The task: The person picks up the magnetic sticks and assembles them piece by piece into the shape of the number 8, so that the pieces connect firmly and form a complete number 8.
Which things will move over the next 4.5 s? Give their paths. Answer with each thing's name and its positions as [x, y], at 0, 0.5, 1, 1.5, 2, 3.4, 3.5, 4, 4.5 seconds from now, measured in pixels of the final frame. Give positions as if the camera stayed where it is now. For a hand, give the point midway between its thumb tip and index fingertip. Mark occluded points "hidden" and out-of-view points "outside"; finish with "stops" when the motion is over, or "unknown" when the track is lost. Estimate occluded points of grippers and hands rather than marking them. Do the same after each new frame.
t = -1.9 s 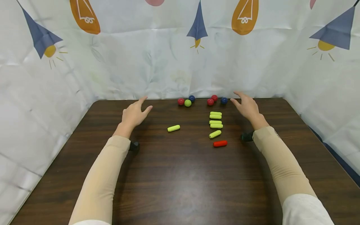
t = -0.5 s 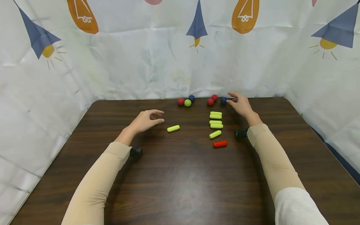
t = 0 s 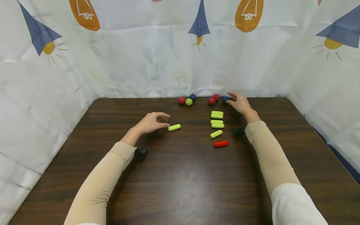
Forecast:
yellow-green magnetic stick: [174, 127] [174, 127] [175, 127] [175, 128] [173, 127] [173, 121] [172, 121] [171, 118] [174, 117]
blue magnetic ball: [226, 99] [225, 100] [226, 100] [226, 100] [228, 100] [219, 102] [218, 103] [207, 108] [197, 111]
left hand: [164, 121] [165, 123] [167, 126] [167, 128] [165, 127] [165, 122] [165, 121] [164, 118] [166, 117]
right hand: [223, 96] [221, 96] [221, 98] [222, 99] [223, 99] [214, 102] [213, 103] [201, 108] [192, 111]

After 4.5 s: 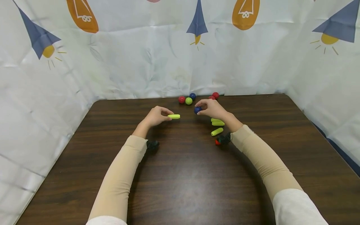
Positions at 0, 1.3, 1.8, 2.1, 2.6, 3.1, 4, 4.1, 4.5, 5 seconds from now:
yellow-green magnetic stick: [174, 116] [175, 115] [177, 116] [179, 115] [180, 115] [183, 114] stops
blue magnetic ball: [197, 110] [188, 114] [188, 115] [188, 115] [189, 115] [192, 115] stops
left hand: [166, 117] [167, 115] [169, 116] [172, 116] [172, 115] [169, 108] [170, 97] [171, 97] [173, 97] [177, 97]
right hand: [192, 110] [182, 114] [182, 115] [182, 115] [184, 115] [186, 114] stops

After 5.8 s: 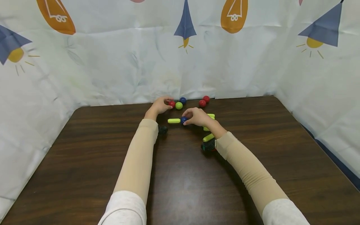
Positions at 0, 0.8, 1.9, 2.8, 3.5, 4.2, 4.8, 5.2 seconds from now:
yellow-green magnetic stick: [174, 121] [174, 121] [174, 121] [173, 121] [173, 121] [171, 121] [168, 118] [167, 118]
blue magnetic ball: [184, 120] [184, 120] [183, 120] [183, 120] [183, 120] [181, 120] [178, 118] [176, 117]
red magnetic ball: [172, 104] [171, 104] [160, 104] [155, 111] [154, 118] stops
left hand: [167, 103] [165, 103] [154, 103] [148, 111] [147, 118] [148, 120] [149, 118] [150, 117]
right hand: [177, 120] [177, 121] [177, 121] [177, 121] [177, 121] [175, 120] [172, 118] [170, 117]

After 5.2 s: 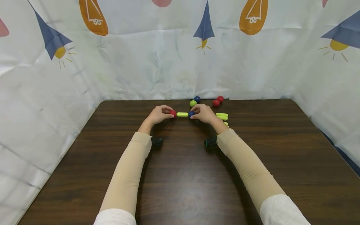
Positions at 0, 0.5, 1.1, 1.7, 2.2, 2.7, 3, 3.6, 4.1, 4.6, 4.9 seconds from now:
red magnetic stick: hidden hidden [226, 145] [226, 145] [226, 145] [224, 146] [225, 145] [224, 143] [210, 137] [197, 133] [186, 127]
right hand: [186, 114] [185, 114] [192, 110] [204, 114] [211, 132] [220, 146] [221, 148] [222, 144] [207, 139] [192, 135] [182, 128]

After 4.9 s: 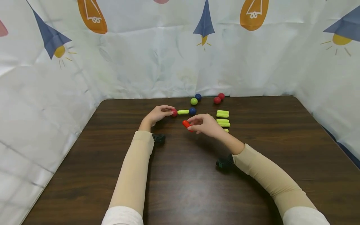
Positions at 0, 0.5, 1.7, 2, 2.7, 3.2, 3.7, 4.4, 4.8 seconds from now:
red magnetic stick: [187, 125] [182, 119] [176, 120] stops
right hand: [183, 126] [177, 118] [170, 119] [169, 119] [171, 118] [178, 112] [189, 105] [209, 100] [218, 95]

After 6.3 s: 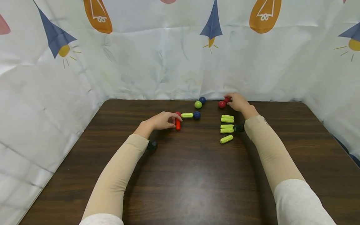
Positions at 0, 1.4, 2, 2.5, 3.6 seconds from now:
red magnetic ball: [227, 100] [233, 101] [227, 107] [219, 111] [201, 122]
right hand: [222, 100] [228, 100] [222, 107] [214, 111] [194, 123]

